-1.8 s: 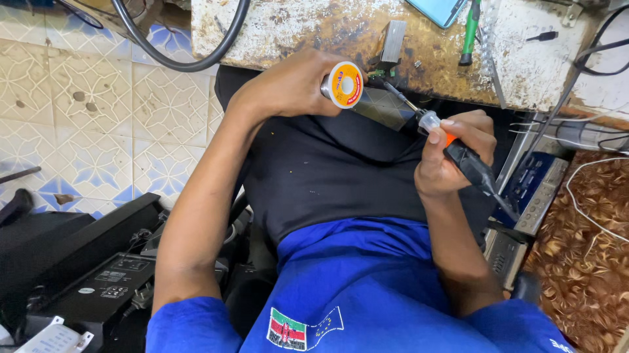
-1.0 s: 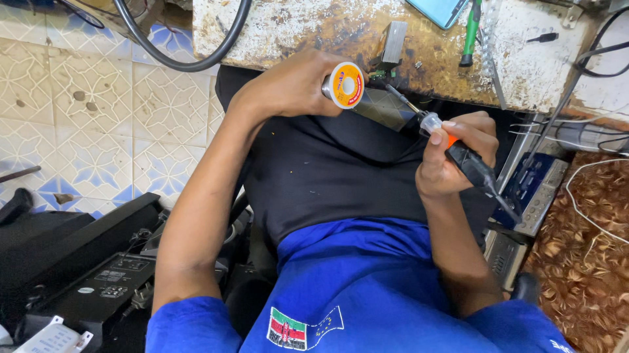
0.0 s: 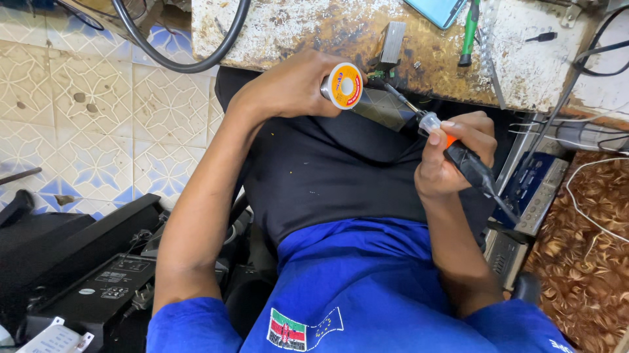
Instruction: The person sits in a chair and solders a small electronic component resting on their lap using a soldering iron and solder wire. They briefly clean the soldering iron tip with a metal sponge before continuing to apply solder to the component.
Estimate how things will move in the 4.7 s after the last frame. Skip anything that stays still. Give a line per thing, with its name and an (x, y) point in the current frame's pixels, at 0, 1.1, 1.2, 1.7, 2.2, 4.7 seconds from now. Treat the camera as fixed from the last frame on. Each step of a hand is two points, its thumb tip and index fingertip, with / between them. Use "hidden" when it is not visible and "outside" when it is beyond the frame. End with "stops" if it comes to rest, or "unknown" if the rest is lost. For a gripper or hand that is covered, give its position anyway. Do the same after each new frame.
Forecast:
solder wire spool with orange label: (343, 86) (344, 86) (343, 86) (343, 87) (344, 86) (344, 73)

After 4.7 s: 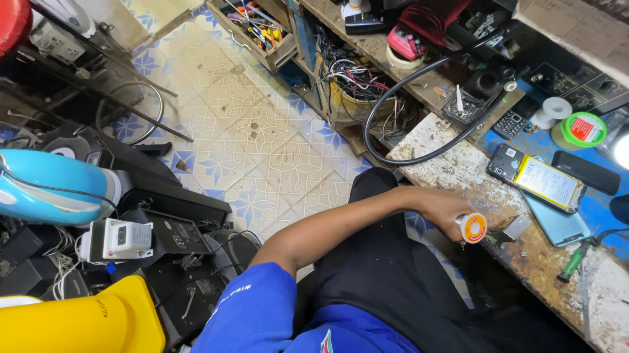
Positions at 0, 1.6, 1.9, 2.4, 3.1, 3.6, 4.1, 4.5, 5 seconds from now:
solder wire spool with orange label: (473, 227) (472, 228) (474, 230) (472, 229) (472, 220) (489, 213) (503, 233) (508, 239) (507, 246)
black and orange soldering iron: hidden outside outside outside outside (581, 296) (582, 293) (578, 293) (587, 301)
left hand: (463, 248)/(468, 238) (460, 249)/(474, 239) (457, 248)/(480, 244) (456, 244)/(484, 243) (465, 244)/(475, 239) (497, 247)/(503, 243) (518, 268)/(523, 264) (520, 276)/(524, 273) (520, 281)/(521, 280)
right hand: outside outside outside outside outside (551, 292)/(563, 284) (538, 289)/(569, 289) (538, 287)/(563, 289) (545, 298)/(570, 302)

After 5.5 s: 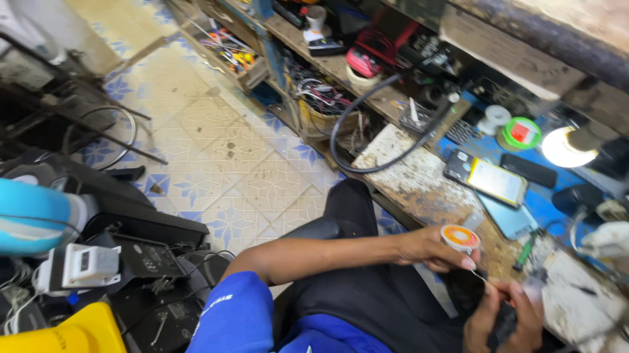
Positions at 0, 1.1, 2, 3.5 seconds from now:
solder wire spool with orange label: (460, 238) (430, 209) (427, 200) (433, 205)
black and orange soldering iron: (528, 292) (536, 316) (583, 340) (582, 322)
left hand: (472, 271)/(474, 267) (450, 232)/(445, 228) (445, 220)/(439, 218) (451, 227)/(446, 224)
right hand: (495, 294)/(516, 295) (521, 323)/(542, 310) (582, 335)/(594, 342) (591, 327)/(594, 329)

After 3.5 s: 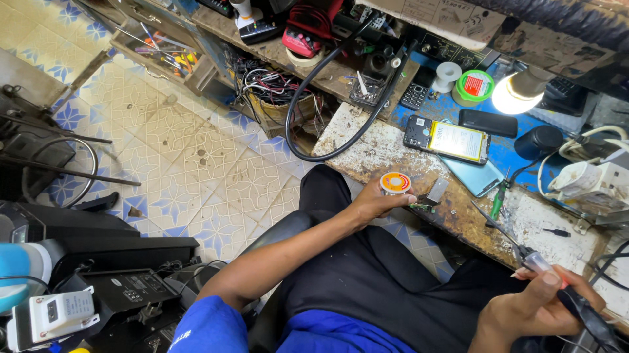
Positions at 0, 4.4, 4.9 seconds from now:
black and orange soldering iron: (550, 277) hidden (537, 286)

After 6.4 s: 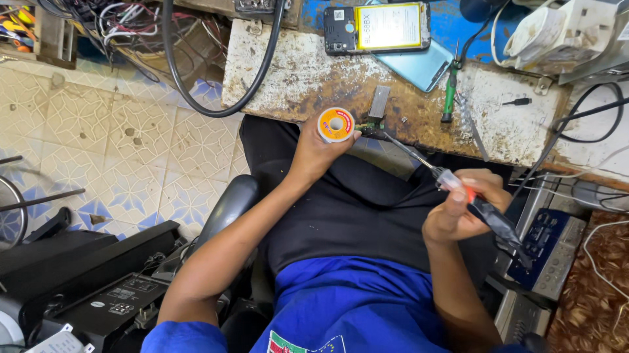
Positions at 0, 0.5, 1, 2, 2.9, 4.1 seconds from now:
solder wire spool with orange label: (335, 126) (336, 120) (335, 117) (327, 113) (324, 112) (355, 78)
black and orange soldering iron: (464, 192) (447, 181) (443, 175) (434, 178) (431, 179) (569, 235)
left hand: (359, 139)/(347, 127) (360, 136)/(350, 126) (357, 137)/(349, 124) (354, 133)/(345, 124) (353, 130)/(343, 124) (341, 88)/(320, 51)
right hand: (464, 196)/(474, 192) (444, 186)/(456, 181) (442, 179)/(452, 175) (429, 181)/(442, 177) (426, 182)/(440, 178) (562, 249)/(576, 242)

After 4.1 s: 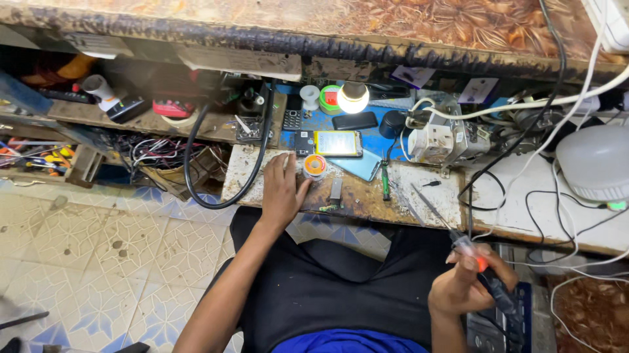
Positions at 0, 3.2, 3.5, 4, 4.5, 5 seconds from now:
black and orange soldering iron: (476, 259) (338, 246) (345, 240) (383, 199) (419, 159) (419, 151)
long flat metal file: hidden hidden (570, 35) (547, 72) (553, 69) (575, 96)
left hand: (312, 183)/(295, 161) (348, 267)/(361, 248) (353, 261)/(361, 247) (387, 207)/(397, 212) (421, 165)/(437, 169) (412, 151)/(433, 165)
right hand: (473, 268)/(485, 265) outside (620, 125)/(593, 144) (572, 155)/(552, 166) (554, 146)/(523, 111) (561, 197)/(563, 140)

